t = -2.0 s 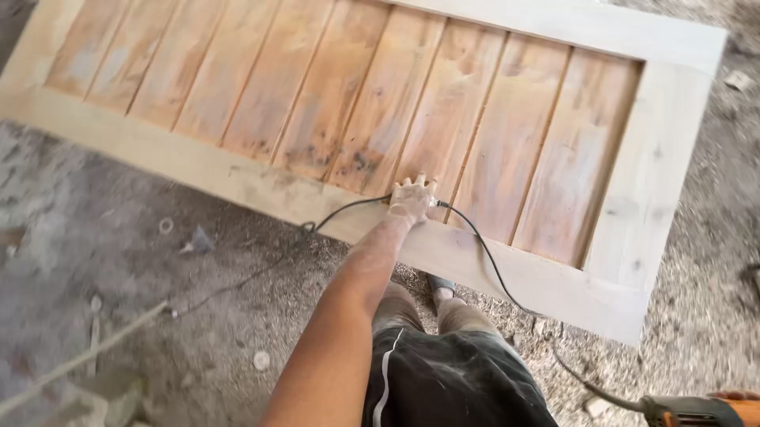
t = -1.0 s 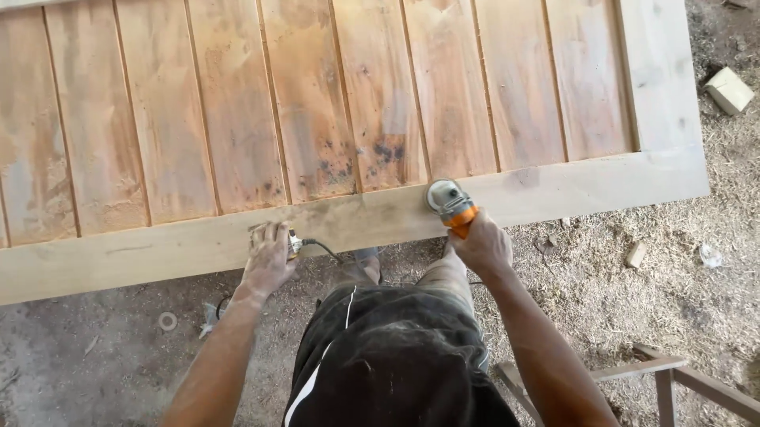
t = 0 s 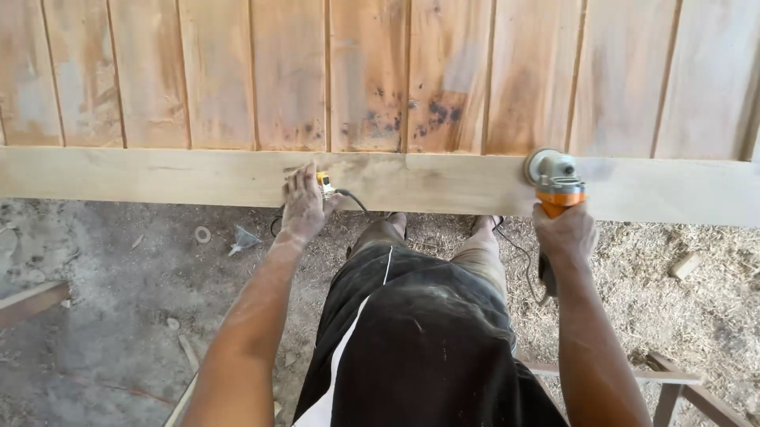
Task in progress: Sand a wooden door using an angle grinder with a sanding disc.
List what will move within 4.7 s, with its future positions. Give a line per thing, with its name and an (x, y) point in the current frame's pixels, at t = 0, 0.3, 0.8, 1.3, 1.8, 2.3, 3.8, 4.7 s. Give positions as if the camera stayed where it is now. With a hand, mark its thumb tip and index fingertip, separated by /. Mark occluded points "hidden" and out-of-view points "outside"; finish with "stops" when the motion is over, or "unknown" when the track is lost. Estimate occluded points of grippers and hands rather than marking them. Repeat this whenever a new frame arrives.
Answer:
orange and grey angle grinder: (559, 192) (531, 201) (467, 210) (598, 197) (486, 202) (617, 200) (681, 201) outside
yellow extension socket with black cord: (322, 185) (321, 183) (324, 186) (316, 187) (331, 191) (345, 189) (396, 196) (440, 199)
left hand: (343, 197)/(313, 162) (334, 192)/(316, 166) (332, 194)/(320, 168) (350, 204)/(345, 185) (354, 205)/(352, 193) (375, 203)/(368, 193) (422, 210)/(415, 198) (461, 212)/(455, 198)
right hand: (537, 209)/(565, 210) (512, 218)/(542, 215) (453, 227)/(489, 216) (568, 211)/(593, 218) (481, 223)/(507, 208) (600, 220)/(635, 213) (668, 219)/(701, 213) outside

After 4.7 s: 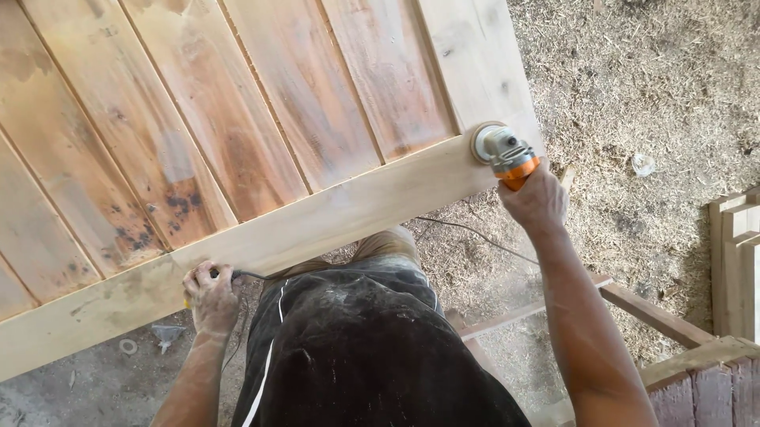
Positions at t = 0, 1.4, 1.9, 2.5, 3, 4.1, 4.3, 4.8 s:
orange and grey angle grinder: (514, 164) (553, 156) (464, 206) (272, 288) (257, 295) (477, 216) (528, 196) (460, 214)
yellow extension socket with black cord: (210, 281) (210, 274) (196, 294) (128, 329) (119, 337) (182, 303) stops
left hand: (242, 280)/(232, 270) (241, 279)/(230, 268) (234, 300)/(227, 290) (164, 328)/(157, 318) (154, 331)/(146, 322) (224, 299)/(209, 291) stops
right hand: (502, 187)/(531, 172) (523, 176)/(551, 169) (447, 228)/(480, 216) (273, 312)/(292, 291) (261, 318)/(278, 293) (463, 238)/(490, 226) (508, 217)/(537, 205) (439, 233)/(470, 219)

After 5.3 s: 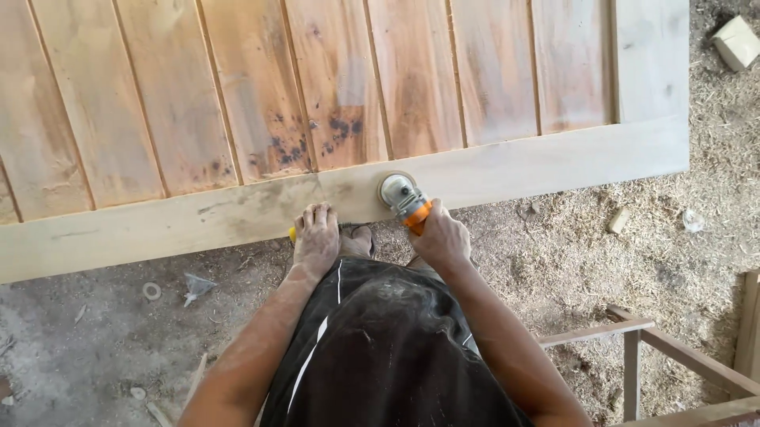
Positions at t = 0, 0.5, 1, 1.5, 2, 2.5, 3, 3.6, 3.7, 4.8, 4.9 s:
orange and grey angle grinder: (412, 209) (509, 206) (629, 185) (677, 172) (491, 179) (541, 178) (609, 167) (697, 156) (665, 157) (683, 160) (685, 170)
left hand: (334, 231)/(331, 212) (349, 229)/(337, 210) (346, 232)/(334, 215) (345, 235)/(334, 217) (348, 230)/(334, 212) (349, 230)/(334, 213) (350, 230)/(335, 216) (341, 234)/(332, 216) stops
right hand: (414, 231)/(436, 210) (500, 225)/(524, 210) (609, 203)/(640, 196) (650, 186)/(684, 184) (489, 199)/(515, 182) (532, 197)/(557, 184) (592, 187)/(622, 177) (667, 174)/(702, 173) (641, 175)/(674, 170) (653, 179)/(684, 174) (651, 186)/(688, 191)

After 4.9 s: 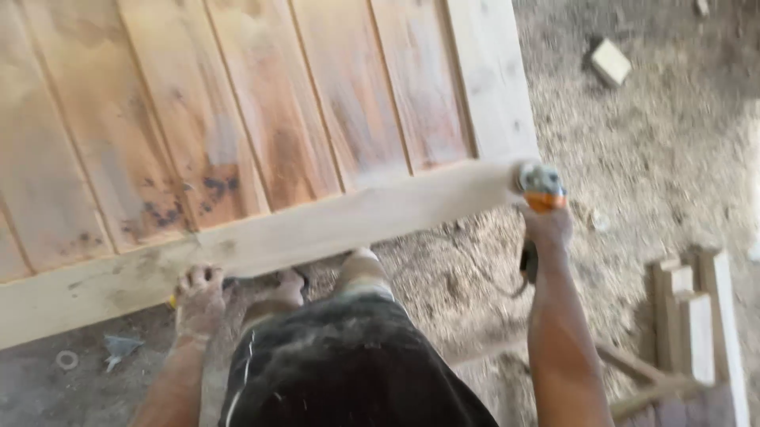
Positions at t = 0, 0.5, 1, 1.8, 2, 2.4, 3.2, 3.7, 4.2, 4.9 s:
orange and grey angle grinder: (544, 195) (370, 234) (215, 277) (125, 282) (50, 300) outside (182, 281) (38, 312) outside (125, 294)
yellow extension socket with black cord: (195, 291) outside outside outside outside outside outside outside outside outside
left hand: (231, 288)/(217, 269) (53, 332)/(33, 322) outside outside outside outside outside outside outside outside
right hand: (519, 211)/(550, 213) (355, 261)/(386, 246) (206, 298)/(239, 276) (108, 302)/(144, 297) (35, 326)/(71, 317) outside (165, 302)/(195, 298) (29, 336)/(60, 321) outside/(10, 325) (117, 316)/(140, 300)

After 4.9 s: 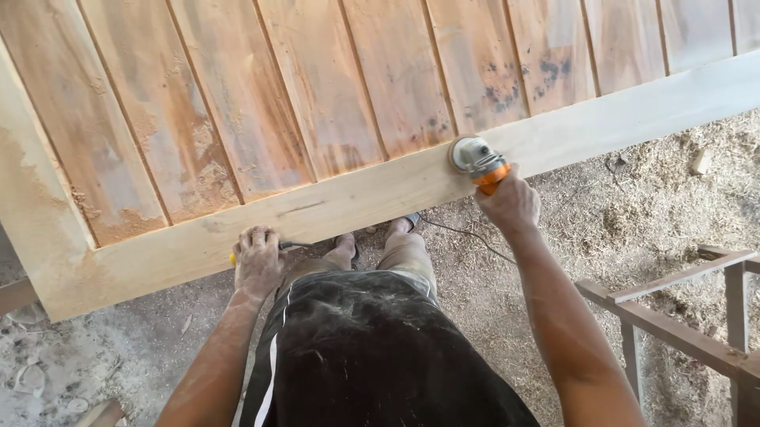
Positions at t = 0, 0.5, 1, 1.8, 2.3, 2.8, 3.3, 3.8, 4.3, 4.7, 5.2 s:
orange and grey angle grinder: (488, 171) (567, 148) (623, 137) (370, 200) (373, 239) (356, 246) (418, 231) (498, 207) (583, 184) (511, 183) (468, 223)
right hand: (481, 192)/(504, 175) (553, 172)/(583, 156) (595, 159)/(629, 152) (365, 223)/(387, 214) (366, 259)/(389, 241) (354, 266)/(374, 249) (410, 249)/(432, 238) (484, 224)/(505, 218) (561, 200)/(581, 199) (495, 202)/(519, 195) (464, 242)/(482, 229)

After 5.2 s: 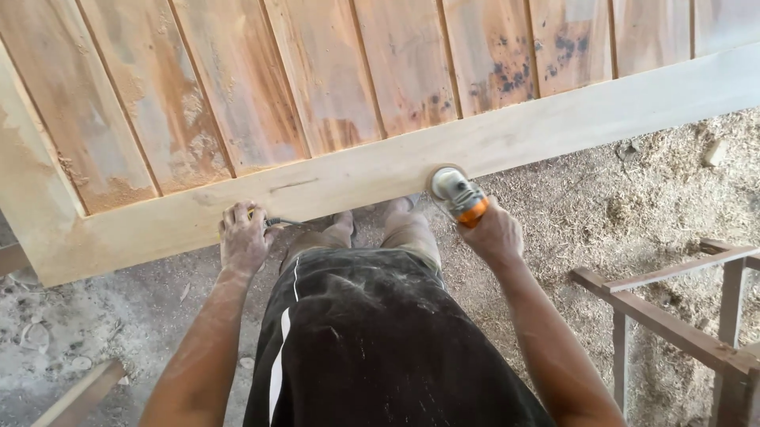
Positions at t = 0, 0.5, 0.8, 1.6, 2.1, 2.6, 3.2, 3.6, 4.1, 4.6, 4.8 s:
orange and grey angle grinder: (467, 205) (553, 169) (464, 176) (597, 144) (609, 138) (488, 150) (231, 221) (114, 252) (252, 213) (293, 209) (224, 223)
yellow extension socket with black cord: (252, 218) (253, 218) (251, 221) (253, 219) (250, 219) (206, 232) (20, 291) (7, 297) (23, 292) (16, 296) (12, 300)
left hand: (283, 230)/(263, 215) (283, 231)/(263, 215) (284, 231)/(263, 216) (283, 232)/(264, 216) (283, 231)/(264, 219) (236, 247)/(220, 228) (60, 294)/(41, 281) (54, 296)/(36, 281) (64, 290)/(48, 275) (60, 289)/(42, 275) (57, 297)/(37, 277)
right hand: (461, 225)/(480, 213) (532, 187)/(554, 183) (460, 197)/(478, 187) (577, 161)/(604, 154) (587, 157)/(612, 154) (470, 171)/(497, 172) (219, 243)/(247, 237) (122, 270)/(141, 254) (245, 236)/(262, 228) (274, 225)/(304, 227) (212, 242)/(239, 243)

